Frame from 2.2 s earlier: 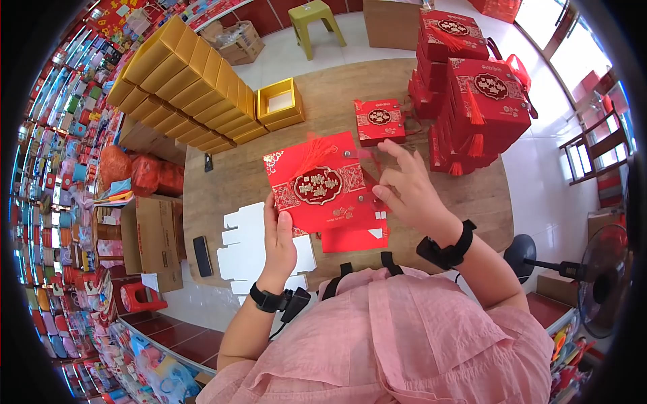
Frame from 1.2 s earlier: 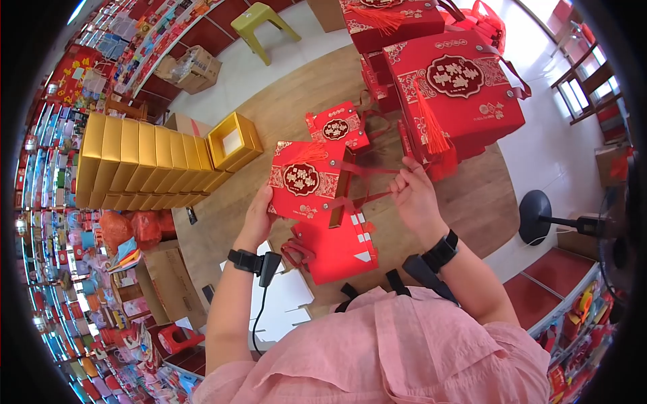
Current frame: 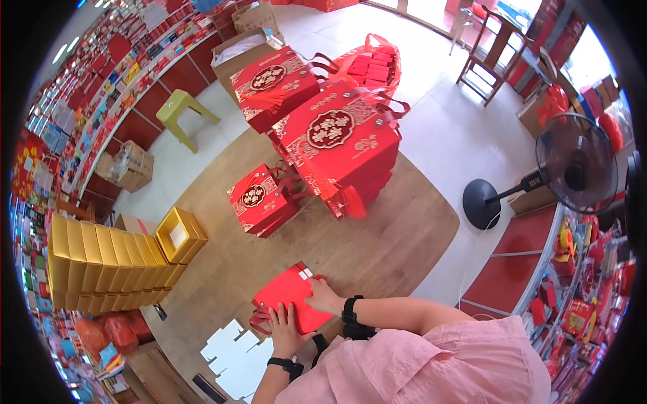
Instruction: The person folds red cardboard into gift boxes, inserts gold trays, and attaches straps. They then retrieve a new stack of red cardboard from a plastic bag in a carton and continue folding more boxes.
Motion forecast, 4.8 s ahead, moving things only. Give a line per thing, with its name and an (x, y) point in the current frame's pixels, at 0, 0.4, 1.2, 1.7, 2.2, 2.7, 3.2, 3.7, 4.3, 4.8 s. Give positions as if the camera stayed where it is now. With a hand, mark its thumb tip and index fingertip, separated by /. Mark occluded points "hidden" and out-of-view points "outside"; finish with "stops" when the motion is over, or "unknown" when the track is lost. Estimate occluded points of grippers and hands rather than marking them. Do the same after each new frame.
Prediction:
red gift box with tassel: (293, 297) (295, 298) (289, 300) (277, 312) (294, 296) (297, 306) (295, 303) (296, 303) (298, 301) (245, 341)
left hand: (314, 334)/(291, 305) (315, 335)/(292, 305) (304, 341)/(279, 319) (256, 347)/(255, 340) (279, 325)/(246, 310) (277, 337)/(270, 327) (280, 330)/(258, 306) (279, 322)/(264, 313) (285, 329)/(261, 317) (216, 375)/(215, 367)
right hand: (305, 299)/(307, 284) (307, 297)/(305, 291) (293, 320)/(292, 322) (278, 315)/(266, 271) (297, 311)/(285, 280) (305, 316)/(297, 307) (300, 317)/(283, 298) (293, 312)/(283, 289) (294, 307)/(284, 288) (188, 258)/(177, 243)

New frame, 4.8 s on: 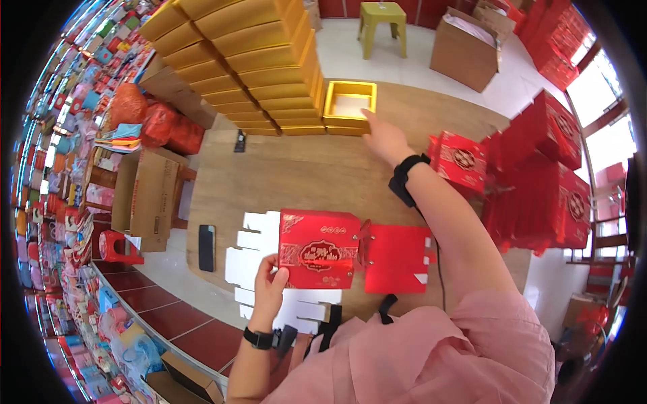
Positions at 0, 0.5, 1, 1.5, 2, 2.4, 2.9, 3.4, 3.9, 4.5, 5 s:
red gift box with tassel: (318, 249) (292, 217) (369, 233) (382, 247) (393, 259) (407, 262) (389, 264) (385, 268) (433, 184) (463, 154) (463, 154)
gold tray: (350, 104) (394, 170) (468, 290) (487, 300) (491, 295) (485, 300) hidden hidden hidden hidden hidden
left hand: (285, 268)/(283, 256) (255, 241)/(279, 238) (322, 244)/(338, 248) (331, 262)/(345, 253) (349, 279)/(364, 278) (365, 290)/(371, 275) (347, 283)/(353, 266) (341, 282)/(353, 260) (397, 196)/(410, 198) (417, 220)/(409, 195) unknown
right hand: (367, 138)/(368, 116) (423, 211)/(426, 205) (484, 313)/(491, 309) (491, 322)/(500, 319) (496, 310)/(506, 307) (479, 306)/(498, 265) (487, 284)/(492, 276) (488, 270)/(482, 239) (486, 276)/(484, 265) (440, 273)/(437, 264) (418, 270)/(420, 258)

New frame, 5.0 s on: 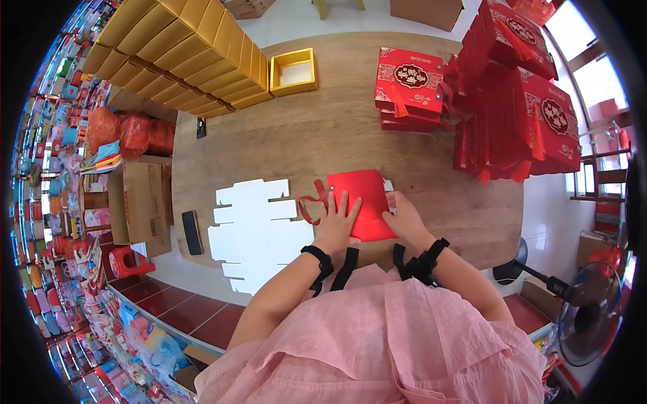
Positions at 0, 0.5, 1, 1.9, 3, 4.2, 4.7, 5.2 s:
red gift box with tassel: (359, 204) (363, 228) (373, 298) (372, 225) (360, 214) (208, 195) (237, 212) (401, 297)
gold tray: (293, 73) (293, 73) (293, 73) (293, 73) (293, 73) (302, 87) (334, 211) (473, 254)
right hand: (384, 213)/(387, 200) (383, 211)/(375, 213) (404, 202)/(399, 169) (389, 222)/(388, 206) (377, 208)/(383, 184) (311, 111)/(318, 108) (382, 245)/(385, 236) (491, 280)/(506, 275)

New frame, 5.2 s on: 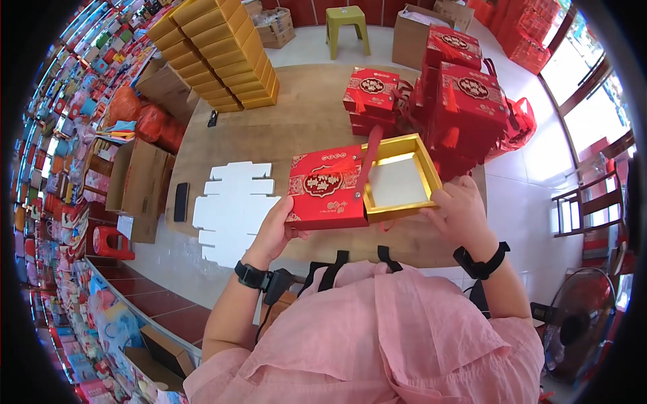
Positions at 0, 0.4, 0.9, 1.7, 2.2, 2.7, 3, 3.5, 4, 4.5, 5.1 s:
red gift box with tassel: (327, 187) (340, 188) (355, 90) (370, 83) stops
gold tray: (398, 179) (428, 179) hidden hidden hidden hidden hidden hidden hidden hidden hidden
brown cardboard carton: hidden hidden hidden hidden hidden (309, 248) (309, 248) (337, 199) (341, 215) (312, 243) (306, 250)
left hand: (288, 196)/(305, 199) (306, 203)/(320, 199) (320, 97)/(329, 95) (259, 219)/(256, 210) (219, 253)/(221, 251) (339, 332)/(339, 331) (362, 341)/(361, 338) (349, 330)/(347, 327) (340, 316)/(339, 313) (340, 254)/(340, 246) (339, 261)/(338, 249)
right hand: (424, 212)/(439, 206) (433, 206)/(437, 172) (414, 167)/(407, 150) (338, 200)/(335, 200) (333, 222)/(332, 221) (332, 314)/(328, 315) (334, 288)/(327, 281) (364, 197)/(361, 183) (359, 209)/(361, 198) (357, 246)/(351, 237) (352, 185)/(347, 173)

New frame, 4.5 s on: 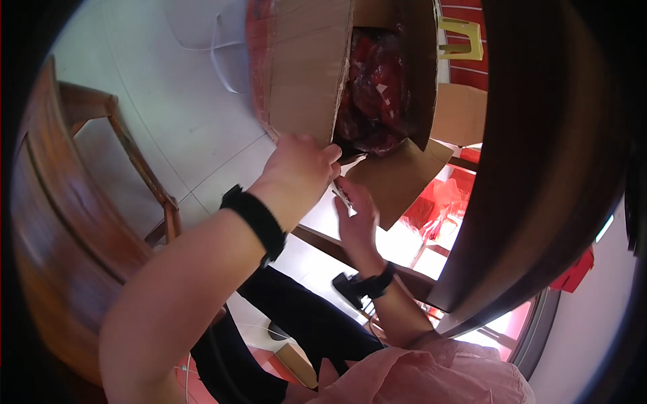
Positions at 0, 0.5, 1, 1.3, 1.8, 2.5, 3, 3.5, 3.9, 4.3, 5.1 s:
brown cardboard carton: (349, 91) (275, 77) (280, 71) (336, 52) (419, 40) hidden hidden hidden hidden hidden hidden
clear plastic bag: (374, 91) (366, 103) (361, 112) (358, 116) (531, 324) hidden hidden hidden hidden hidden hidden
stack of flat red cardboard: (376, 93) (367, 104) (361, 112) (358, 116) (533, 322) hidden hidden hidden hidden hidden hidden
left hand: (311, 180)/(331, 164) (283, 189)/(307, 160) (289, 190)/(312, 164) (292, 186)/(312, 166) (273, 374)/(250, 332) unknown
right hand: (338, 195)/(349, 170) (366, 98)/(377, 83) (361, 109)/(357, 100) (393, 115)/(399, 114) (428, 319)/(438, 312) (609, 280)/(608, 256) (615, 190)/(602, 176) (563, 68)/(557, 75) unknown

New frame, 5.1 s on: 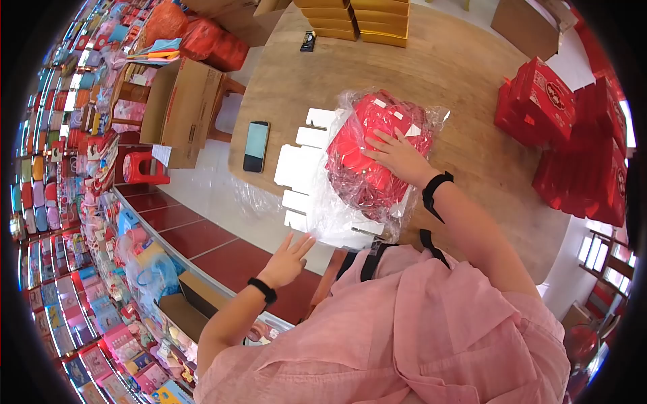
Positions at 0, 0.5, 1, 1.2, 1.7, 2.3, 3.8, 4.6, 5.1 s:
clear plastic bag: (376, 162) (382, 171) (396, 165) (416, 166) (426, 167) (429, 164) (480, 193) (466, 181) (287, 144)
stack of flat red cardboard: (377, 154) (383, 161) (399, 156) (415, 159) (428, 163) (428, 160) (480, 188) (480, 179) (477, 191)
left hand: (305, 262)/(310, 256) (362, 108)/(339, 88) (391, 114)/(393, 91) (387, 128)/(378, 121) (397, 134)/(380, 112) (398, 133)/(378, 111) (470, 192)/(459, 163) (417, 121)/(408, 126) (137, 133)/(146, 128)
right hand: (380, 164)/(364, 152) (424, 148)/(412, 139) (412, 230)/(410, 227) (460, 207)/(465, 194) (466, 217)/(463, 212) (460, 206)/(460, 199) (502, 219)/(496, 192) (510, 212)/(508, 193) (507, 218)/(506, 200)

